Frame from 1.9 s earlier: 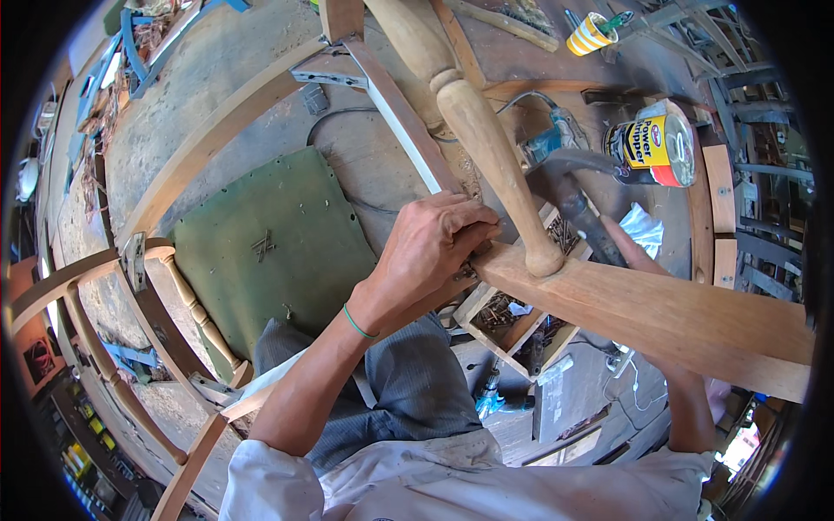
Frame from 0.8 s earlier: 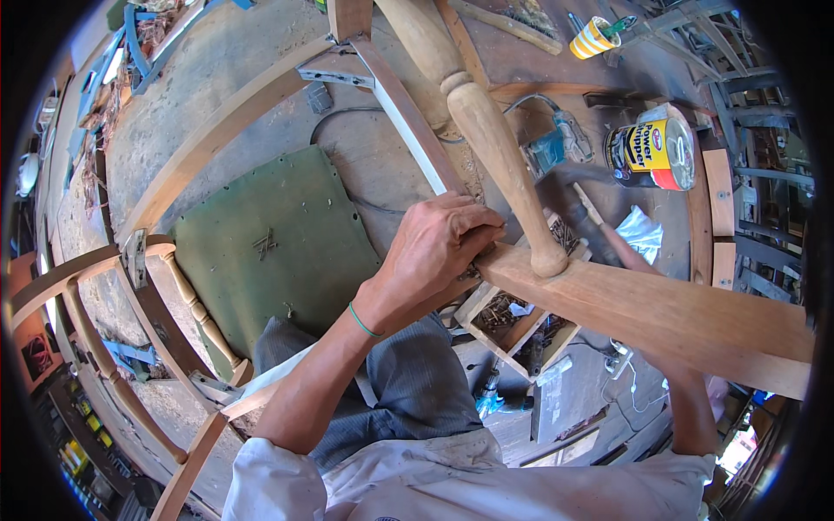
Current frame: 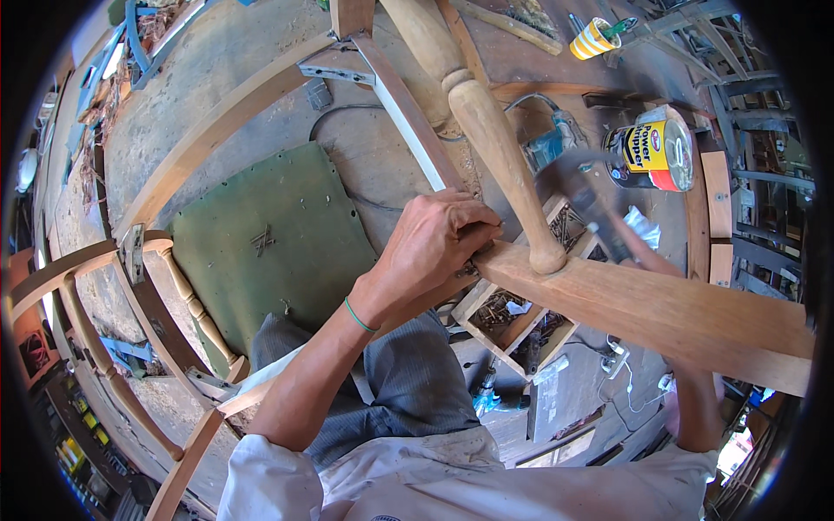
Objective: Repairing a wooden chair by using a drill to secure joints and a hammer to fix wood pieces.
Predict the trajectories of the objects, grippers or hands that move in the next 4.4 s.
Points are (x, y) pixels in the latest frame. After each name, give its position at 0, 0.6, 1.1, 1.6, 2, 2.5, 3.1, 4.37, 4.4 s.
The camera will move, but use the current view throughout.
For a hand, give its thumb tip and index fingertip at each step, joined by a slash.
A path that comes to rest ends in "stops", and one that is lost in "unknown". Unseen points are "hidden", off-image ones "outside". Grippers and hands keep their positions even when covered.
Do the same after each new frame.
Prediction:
claw hammer: (596, 212) (637, 186) (565, 236) (598, 211) (598, 223) (601, 245) (598, 310) (582, 328) (581, 328)
right hand: (627, 265)/(629, 210) (658, 241)/(659, 191) (632, 261)/(633, 211) (620, 262)/(626, 205) (619, 302)/(625, 270) (628, 298)/(623, 311) (605, 312)/(602, 291) (585, 331)/(588, 304) (584, 332)/(586, 304)

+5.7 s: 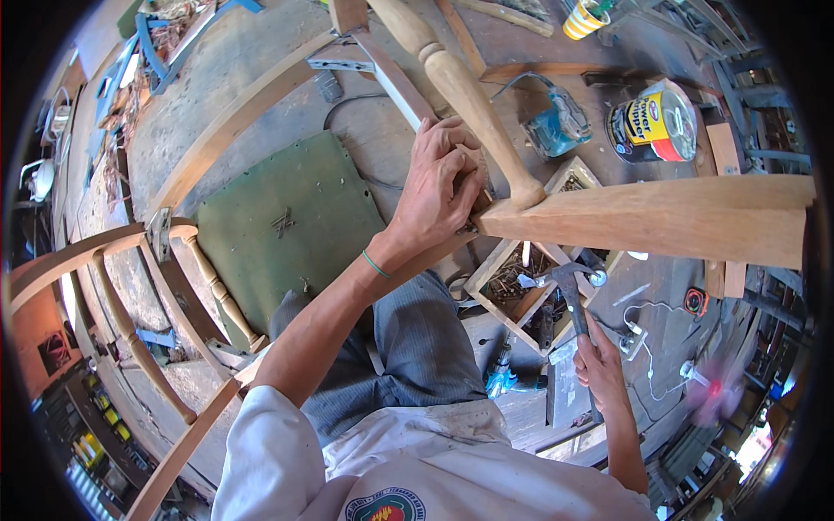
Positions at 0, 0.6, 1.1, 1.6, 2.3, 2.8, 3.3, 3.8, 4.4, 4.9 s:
wooden chair frame: (336, 215) (327, 206) (327, 206) (327, 206) (327, 206) (306, 188) (310, 189) (309, 187) (276, 240) (262, 219)
claw hammer: (576, 310) (567, 303) (518, 334) (391, 248) (353, 224) stops
left hand: (480, 177)/(474, 174) (426, 141)/(423, 137) (319, 248)/(319, 243) (314, 240)/(321, 237) (301, 393)/(301, 379) (152, 341)/(162, 311) (146, 313)/(155, 312) (132, 339)/(142, 307) (111, 450)/(118, 446) (61, 408)/(71, 398)
right hand: (579, 338)/(582, 312) (572, 329)/(574, 303) (528, 349)/(530, 319) (434, 273)/(417, 249) (551, 255)/(547, 233) (506, 50)/(479, 50) (457, 58)/(459, 58) (463, 57)/(462, 52) (748, 76)/(687, 11) unknown

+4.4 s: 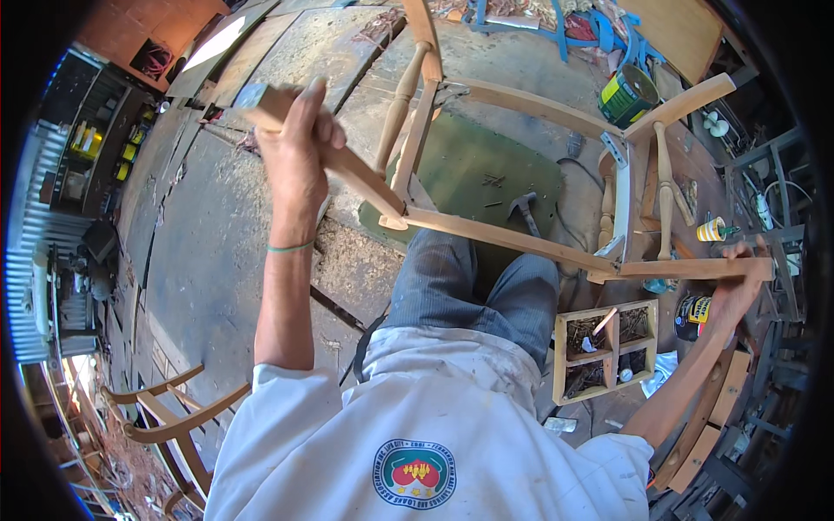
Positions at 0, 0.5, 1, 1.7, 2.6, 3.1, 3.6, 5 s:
wooden chair frame: (521, 180) (521, 163) (539, 138) (543, 138) (533, 152) stops
left hand: (318, 85)/(316, 96) (345, 13)/(346, 30) (382, 47)/(348, 29) (413, 148)/(402, 134) (414, 155)/(402, 160) (413, 157)/(400, 156) (403, 174)/(389, 156) (426, 201)/(414, 164)
right hand: (763, 261)/(755, 234) (758, 180)/(758, 189) (747, 105)/(753, 118) (748, 98)/(753, 109) (751, 111)/(757, 125) (749, 113)/(756, 126) (750, 111)/(755, 124) (754, 117)/(760, 126)

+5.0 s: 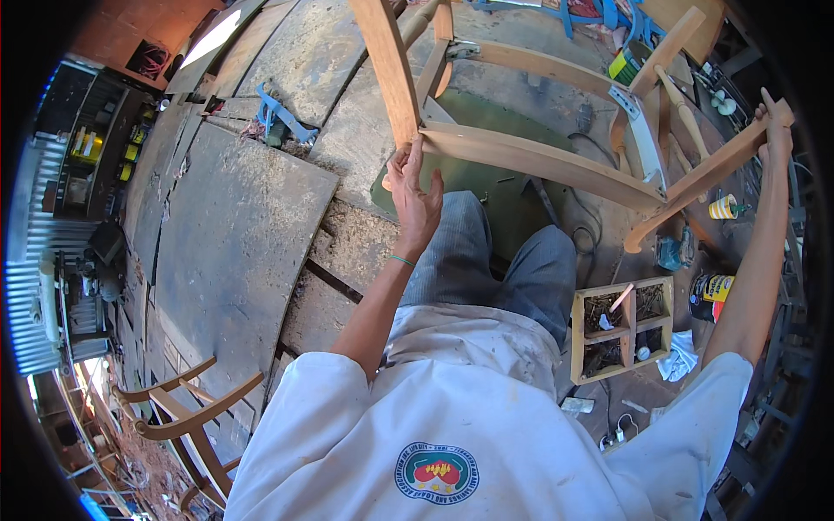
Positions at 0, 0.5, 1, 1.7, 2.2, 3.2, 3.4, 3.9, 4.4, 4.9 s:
wooden chair frame: (541, 124) (534, 132) (544, 165) (525, 162) (525, 157) (532, 111) (533, 113) (533, 106) (537, 100) (537, 93)
dark metal scraper blade: hidden hidden hidden hidden (622, 326) (437, 136) (435, 125) (448, 125) (435, 120) (460, 136)
left hand: (434, 174)/(421, 136) (428, 181)/(417, 147) (408, 190)/(383, 173) (386, 189)/(379, 165) (356, 128)/(380, 124) outside/(414, 9) outside/(416, 8) outside/(420, 6) outside outside
right hand: (758, 87)/(765, 96) (765, 102)/(769, 108) (769, 153)/(768, 165) (612, 344)/(619, 342) (615, 345)/(613, 339) (441, 155)/(452, 135) (440, 158)/(448, 161) (456, 141)/(461, 138) (438, 144)/(449, 134) (457, 154)/(465, 135)

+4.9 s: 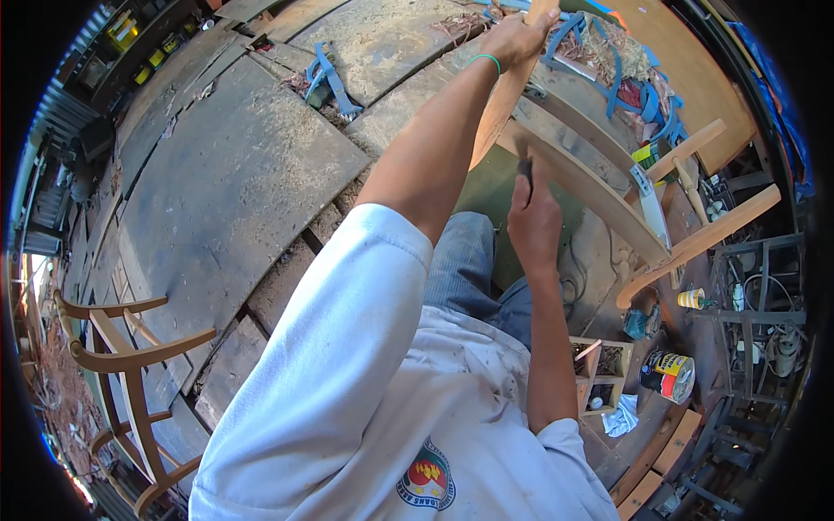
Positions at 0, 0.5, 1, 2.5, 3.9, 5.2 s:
dark metal scraper blade: (525, 169) (514, 142) (511, 169) (510, 152) stops
left hand: (554, 12)/(543, 37) (562, 14)/(530, 23) (563, 14)/(532, 25) (558, 20)/(537, 42) (564, 19)/(536, 43) (559, 13)/(538, 36)
right hand: (519, 183)/(527, 170) (508, 153)/(527, 129) (500, 182)/(513, 158) (498, 166)/(515, 142) (498, 160)/(513, 142) (500, 159)/(516, 137)

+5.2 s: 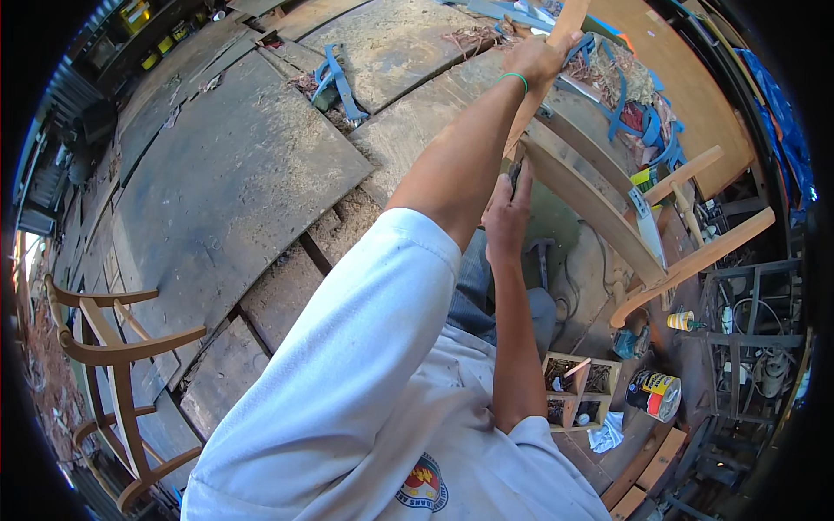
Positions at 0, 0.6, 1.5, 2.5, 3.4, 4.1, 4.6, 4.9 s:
wooden chair frame: (594, 177) (596, 179) (596, 181) (595, 180) (611, 203) (610, 191) stops
dark metal scraper blade: (515, 171) (517, 181) hidden (500, 190) (567, 283) (558, 191) hidden hidden
left hand: (573, 36)/(550, 56) (576, 41)/(549, 58) (582, 43)/(550, 57) (571, 45)/(547, 65) (568, 33)/(552, 64) (581, 37)/(570, 70) stops
right hand: (506, 178)/(522, 156) (504, 193)/(518, 177) (467, 205)/(477, 190) (505, 189)/(503, 178) (557, 301)/(574, 286) (552, 216)/(572, 190) (536, 212)/(553, 178) (532, 223)/(550, 190)

